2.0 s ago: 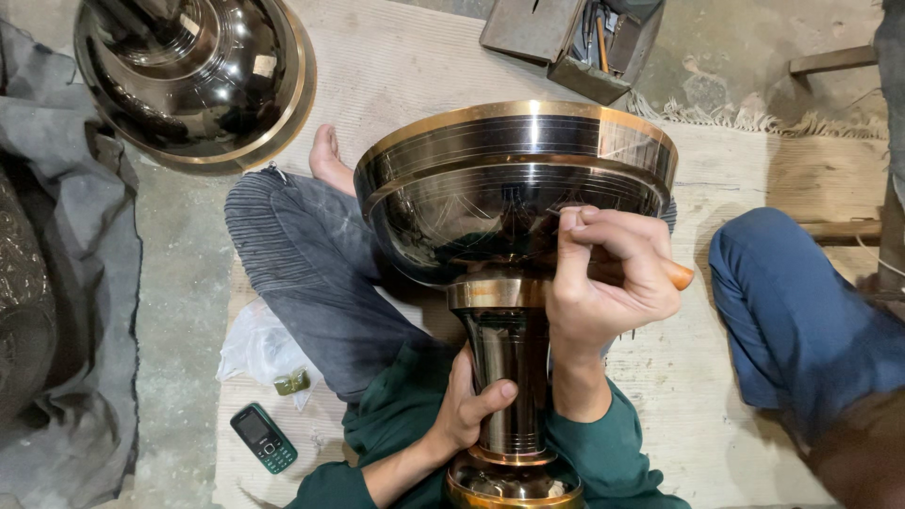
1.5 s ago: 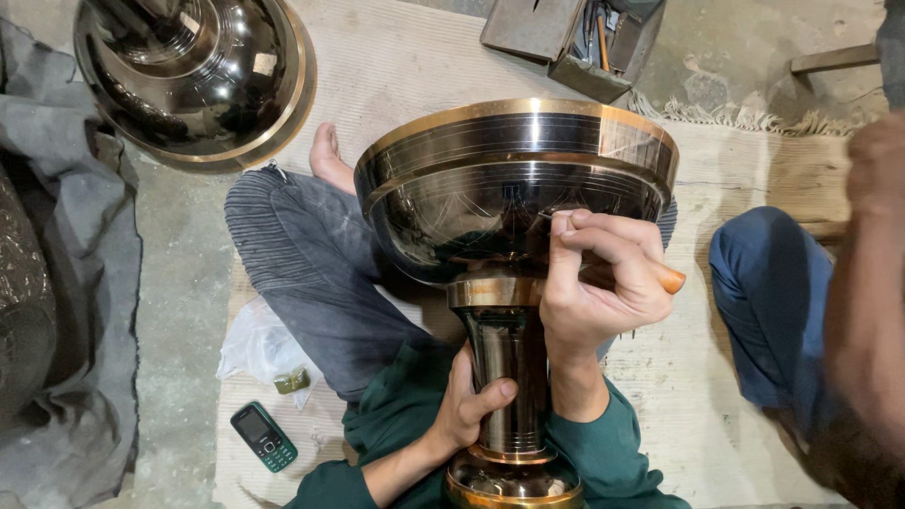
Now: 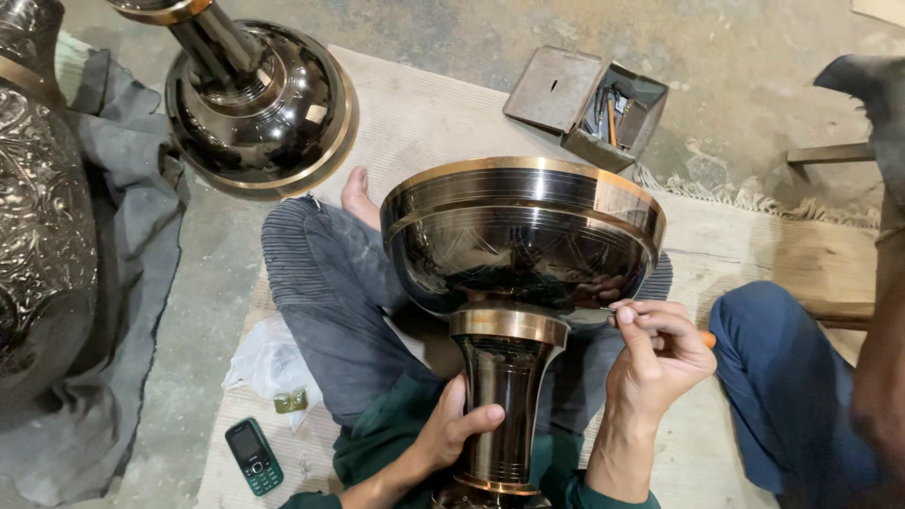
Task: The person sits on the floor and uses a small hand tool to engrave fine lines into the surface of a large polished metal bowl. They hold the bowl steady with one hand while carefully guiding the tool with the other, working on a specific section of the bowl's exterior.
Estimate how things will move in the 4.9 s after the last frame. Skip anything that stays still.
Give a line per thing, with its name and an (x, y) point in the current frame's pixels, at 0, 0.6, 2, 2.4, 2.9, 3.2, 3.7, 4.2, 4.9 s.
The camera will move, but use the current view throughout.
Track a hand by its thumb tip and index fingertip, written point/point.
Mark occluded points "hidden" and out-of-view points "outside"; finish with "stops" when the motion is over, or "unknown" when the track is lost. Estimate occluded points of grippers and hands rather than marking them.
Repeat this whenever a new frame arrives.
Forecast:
dark polished metal pedestal bowl with gold rim: (518, 271) (520, 273) (509, 278) (508, 274) (502, 280) (511, 275) (513, 271) (509, 267) (507, 265)
engraving tool with orange handle: (662, 328) (673, 320) (702, 266) (681, 249) (679, 230) (680, 207) (640, 237) (624, 226) (621, 227)
left hand: (494, 410)/(500, 369) (480, 383)/(485, 385) (459, 362)/(448, 379) (461, 375)/(470, 352) (464, 380)/(494, 385) (462, 375)/(497, 391) (454, 369)/(495, 395) (455, 373)/(496, 394) (463, 373)/(498, 393)
right hand: (624, 310)/(640, 323) (633, 306)/(652, 318) (659, 238)/(667, 232) (647, 234)/(646, 226) (624, 214)/(628, 213) (620, 199)/(633, 192) (591, 241)/(617, 202) (568, 227)/(575, 217) (566, 224)/(572, 224)

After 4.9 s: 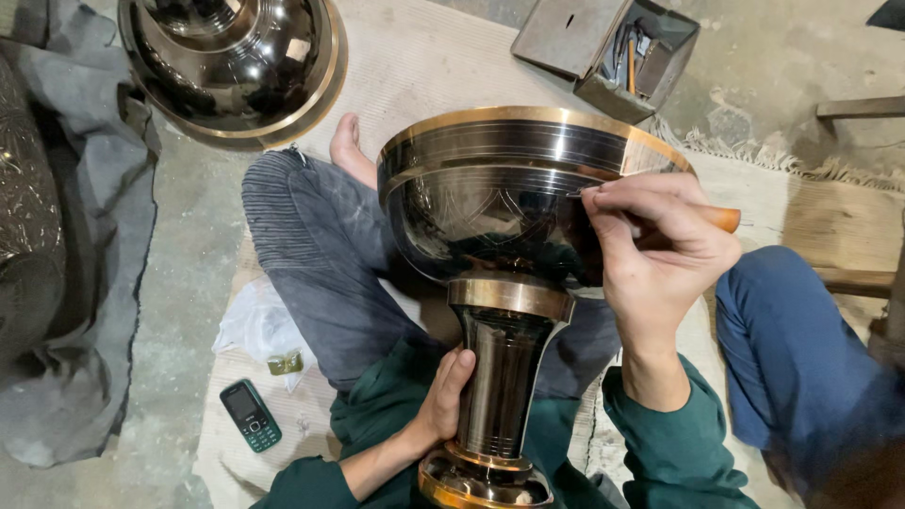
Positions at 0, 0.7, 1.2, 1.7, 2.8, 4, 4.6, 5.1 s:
dark polished metal pedestal bowl with gold rim: (519, 238) (516, 241) (517, 245) (514, 247) (512, 248) (510, 253) (509, 256) (503, 244)
engraving tool with orange handle: (658, 206) (658, 204) (661, 211) (658, 217) (657, 229) (659, 256) (658, 265) (685, 233)
left hand: (468, 352)/(504, 371) (463, 355)/(498, 365) (464, 361)/(500, 363) (463, 369)/(497, 364) (468, 382)/(500, 366) (465, 384)/(500, 364) (474, 412)/(498, 361) (485, 408)/(517, 372)
right hand: (592, 199)/(600, 200) (592, 205)/(595, 211) (597, 217)/(597, 219) (599, 228)/(595, 233) (609, 250)/(597, 250) (611, 269)/(602, 273) (612, 276)/(608, 281) (635, 226)/(654, 227)

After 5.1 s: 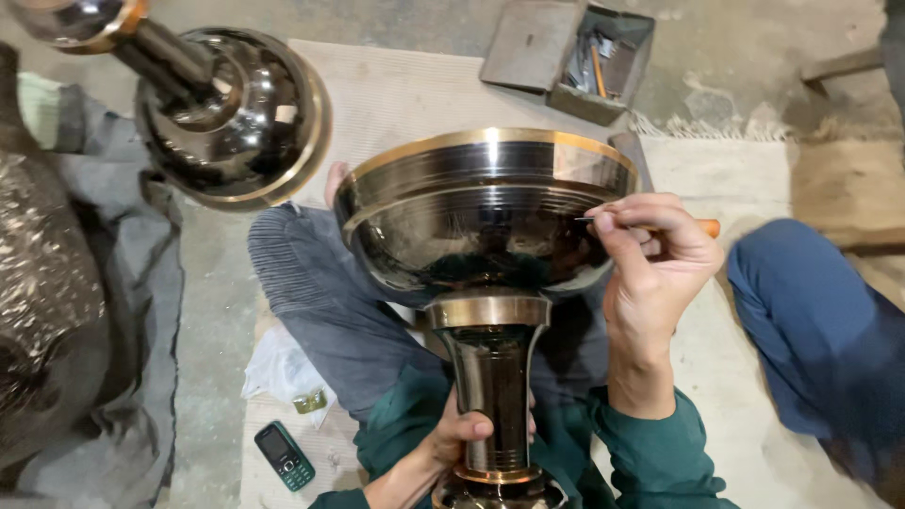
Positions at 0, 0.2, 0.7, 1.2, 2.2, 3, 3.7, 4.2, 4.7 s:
dark polished metal pedestal bowl with gold rim: (489, 257) (499, 256) stops
engraving tool with orange handle: (651, 223) (642, 218) (665, 239) (668, 240) (648, 264) (634, 280) (629, 287) (621, 294) (614, 296)
right hand: (602, 223)/(618, 222) (589, 210)/(609, 208) (608, 224)/(627, 224) (605, 222)/(623, 226) (594, 239)/(610, 252) (586, 249)/(592, 270) (588, 255)/(593, 275) (576, 259)/(580, 279) (567, 258)/(572, 279)

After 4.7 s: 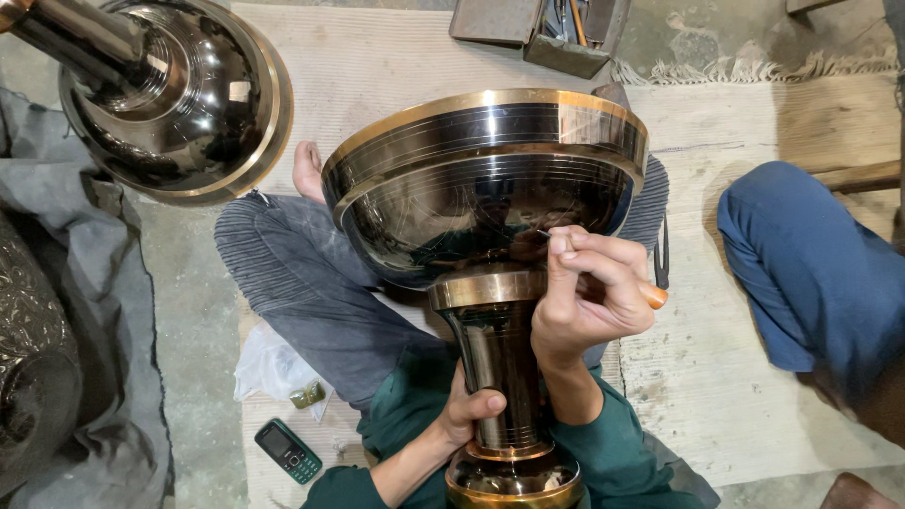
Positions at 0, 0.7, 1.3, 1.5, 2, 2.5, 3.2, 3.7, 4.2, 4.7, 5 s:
engraving tool with orange handle: (608, 266) (606, 267) (600, 271) (596, 271) (625, 238) (613, 202) (615, 209) (606, 221) (592, 231) (580, 237) (656, 146)
right hand: (555, 230)/(563, 252) (560, 230)/(564, 253) (550, 235)/(553, 256) (546, 235)/(550, 257) (566, 203)/(574, 216) (546, 176)/(562, 188) (549, 176)/(560, 193) (545, 187)/(554, 208) (533, 199)/(536, 217) (518, 212)/(524, 230) (589, 155)/(618, 135)

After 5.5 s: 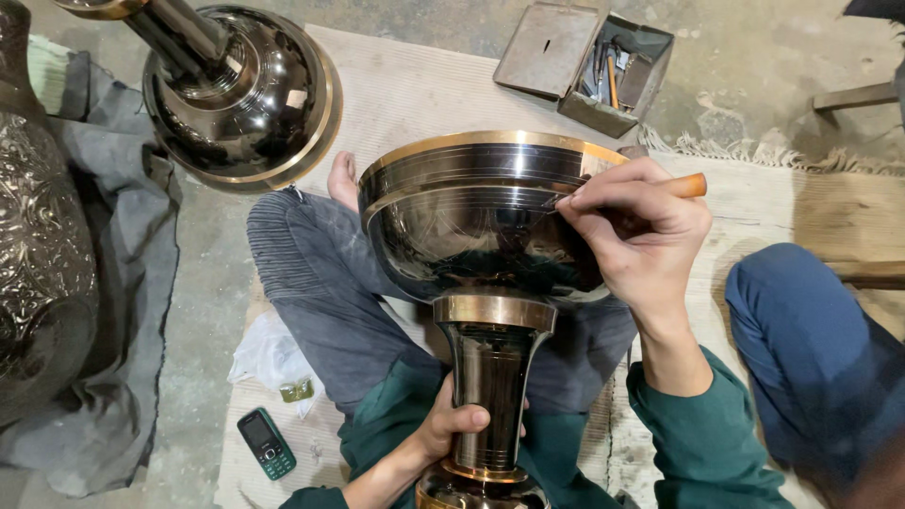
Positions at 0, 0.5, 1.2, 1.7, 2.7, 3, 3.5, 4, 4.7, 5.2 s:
engraving tool with orange handle: (632, 195) (630, 195) (626, 197) (631, 200) (641, 216) (641, 215) (643, 207) (634, 207) (638, 203) (643, 207)
left hand: (480, 412)/(516, 381) (480, 411)/(514, 380) (492, 414)/(491, 368) stops
right hand: (572, 207)/(579, 200) (566, 201)/(574, 202) (562, 207)/(573, 213) (568, 215)/(578, 226) (595, 240)/(591, 246) (604, 245)/(595, 249) (577, 214)/(596, 225) (571, 208)/(585, 223) (576, 213)/(589, 227) (580, 222)/(594, 238)

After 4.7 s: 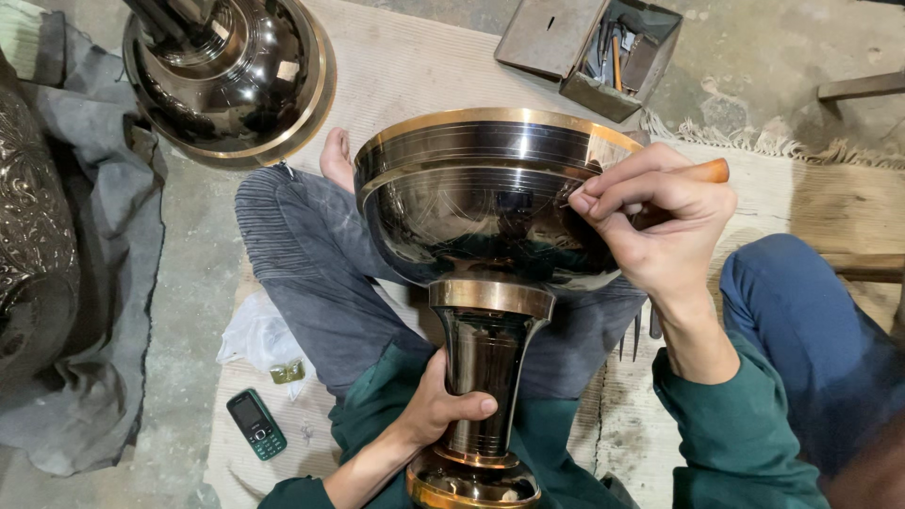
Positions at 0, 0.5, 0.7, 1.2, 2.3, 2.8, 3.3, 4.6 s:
engraving tool with orange handle: (651, 185) (655, 189) (657, 188) (658, 193) (661, 193) (638, 243) (629, 240) (604, 255)
right hand: (584, 194)/(598, 209) (588, 204)/(603, 220) (591, 206)/(605, 222) (597, 211)/(610, 228) (616, 221)/(613, 230) (578, 214)/(596, 212) (574, 201)/(587, 205) (553, 211)/(558, 223)

